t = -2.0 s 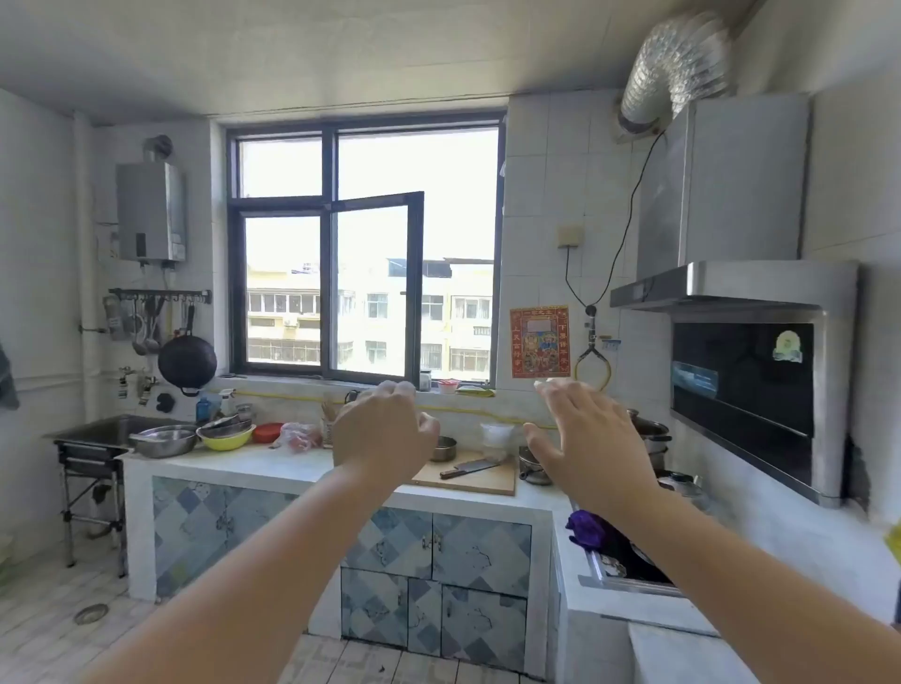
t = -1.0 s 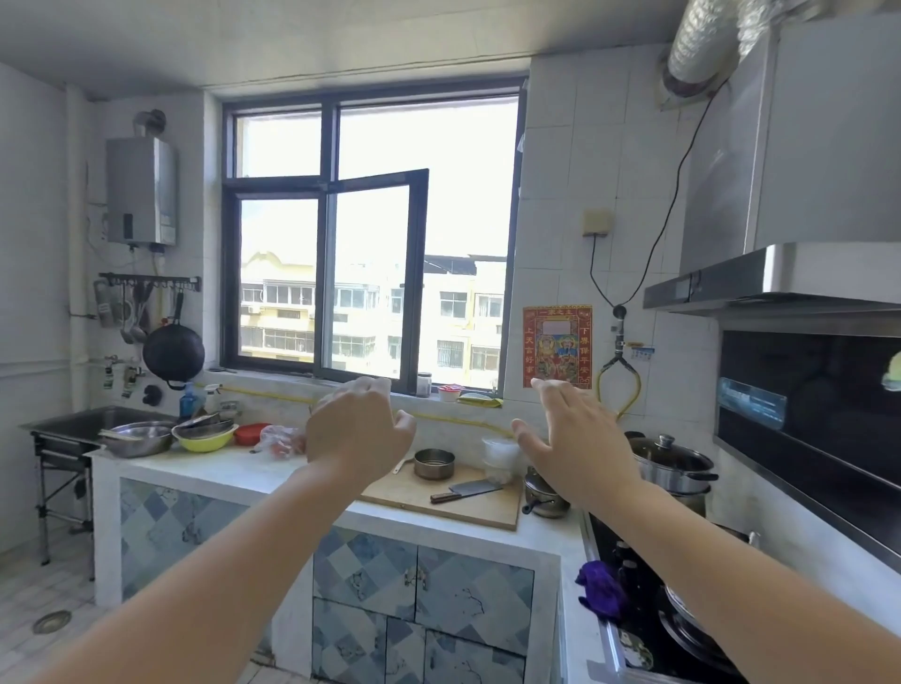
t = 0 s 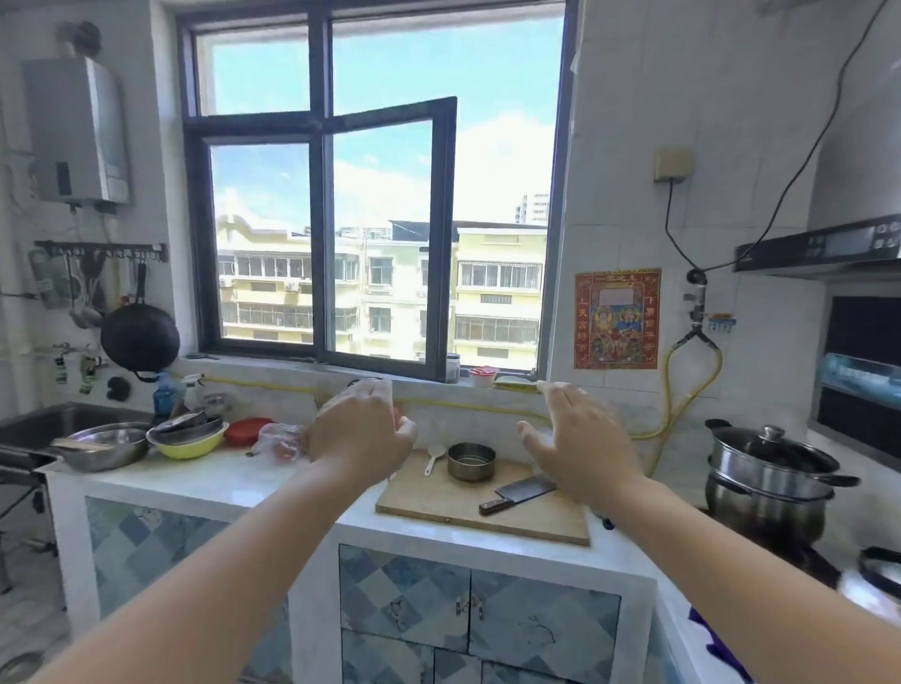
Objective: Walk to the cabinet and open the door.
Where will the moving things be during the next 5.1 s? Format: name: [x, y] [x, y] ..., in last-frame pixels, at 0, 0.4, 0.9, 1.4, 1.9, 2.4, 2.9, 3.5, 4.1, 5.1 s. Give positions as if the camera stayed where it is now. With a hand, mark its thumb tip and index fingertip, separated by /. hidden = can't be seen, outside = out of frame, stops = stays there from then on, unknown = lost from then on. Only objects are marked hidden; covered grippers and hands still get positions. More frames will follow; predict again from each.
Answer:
blue patterned cabinet door: [404, 597] [404, 597] [404, 597] [404, 597] [404, 597] [404, 597] [404, 597] [400, 594] [400, 598] [379, 608]
blue patterned cabinet door: [543, 625] [543, 625] [543, 625] [543, 625] [543, 625] [543, 625] [543, 625] [553, 623] [551, 632] [572, 655]
left hand: [400, 413]/[388, 395] [420, 402]/[409, 388] [463, 387]/[453, 372] [454, 386]/[448, 365] [441, 433]/[436, 418] [436, 520]/[429, 517] [443, 584]/[434, 584] [463, 597]/[452, 593] [456, 614]/[452, 613] [413, 661]/[408, 677]
right hand: [519, 421]/[538, 381] [504, 408]/[519, 380] [523, 395]/[536, 374] [501, 392]/[515, 376] [484, 449]/[501, 437] [483, 539]/[499, 531] [481, 594]/[492, 592] [474, 602]/[479, 600] [477, 615]/[478, 616] outside

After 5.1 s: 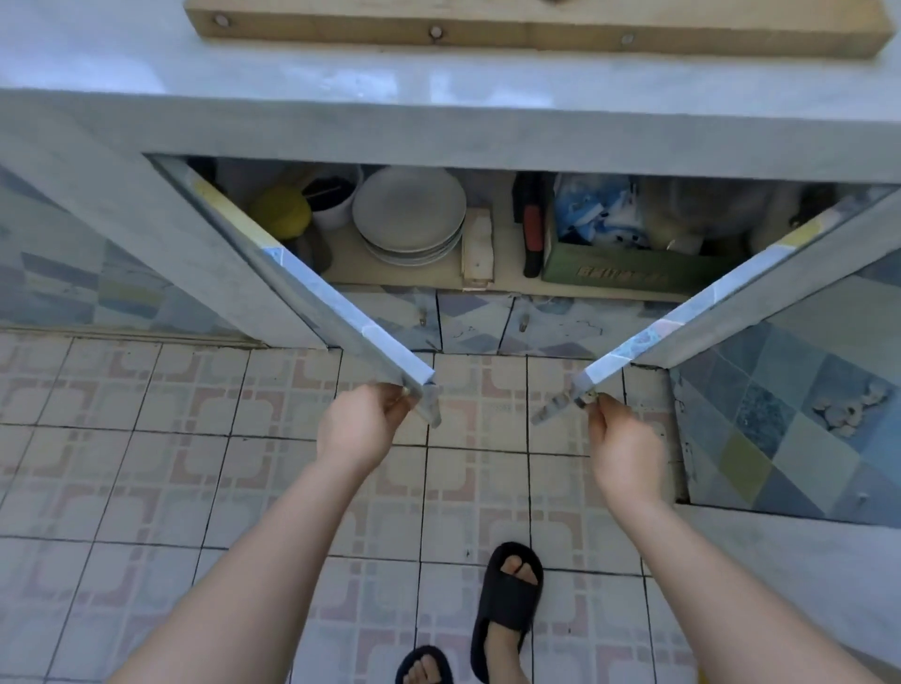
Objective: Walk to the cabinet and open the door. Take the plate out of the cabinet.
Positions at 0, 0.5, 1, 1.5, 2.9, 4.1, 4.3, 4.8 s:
blue patterned cabinet door: [307, 293] [265, 335] [245, 332] [210, 293] stops
blue patterned cabinet door: [711, 303] [719, 359] [753, 362] [736, 367] stops
left hand: [411, 388]/[406, 409] [294, 474]/[274, 515] [238, 499]/[228, 536] [305, 623]/[271, 584] [399, 314]/[363, 296] [383, 231]/[370, 222] [382, 231]/[369, 217] [380, 237]/[364, 214]
right hand: [602, 404]/[601, 414] [689, 486]/[686, 500] [738, 518]/[734, 543] [668, 619]/[698, 582] [445, 315]/[474, 286] [439, 233]/[452, 221] [436, 234]/[446, 216] [434, 236]/[446, 215]

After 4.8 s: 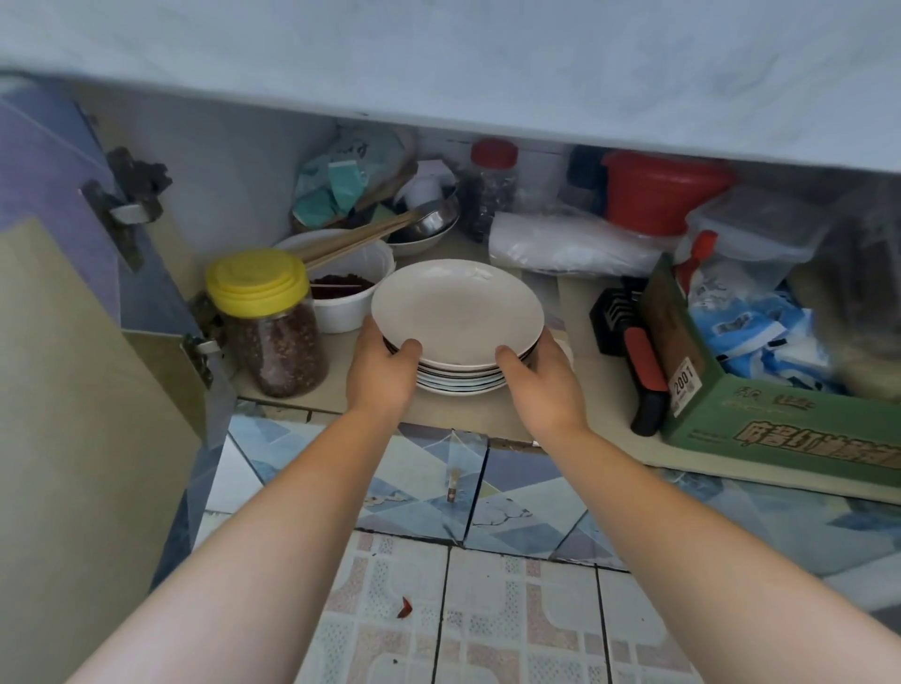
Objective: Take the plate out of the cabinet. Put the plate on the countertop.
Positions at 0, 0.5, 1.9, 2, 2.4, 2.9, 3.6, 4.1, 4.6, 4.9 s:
plain white plate: [458, 312] [452, 313] [525, 363] [551, 360] hidden hidden hidden hidden hidden hidden
left hand: [412, 338]/[392, 305] [404, 332]/[384, 293] [439, 419]/[422, 361] [452, 423]/[431, 359] unknown
right hand: [503, 345]/[518, 319] [500, 346]/[513, 323] [587, 443]/[619, 359] [620, 449]/[657, 355] unknown

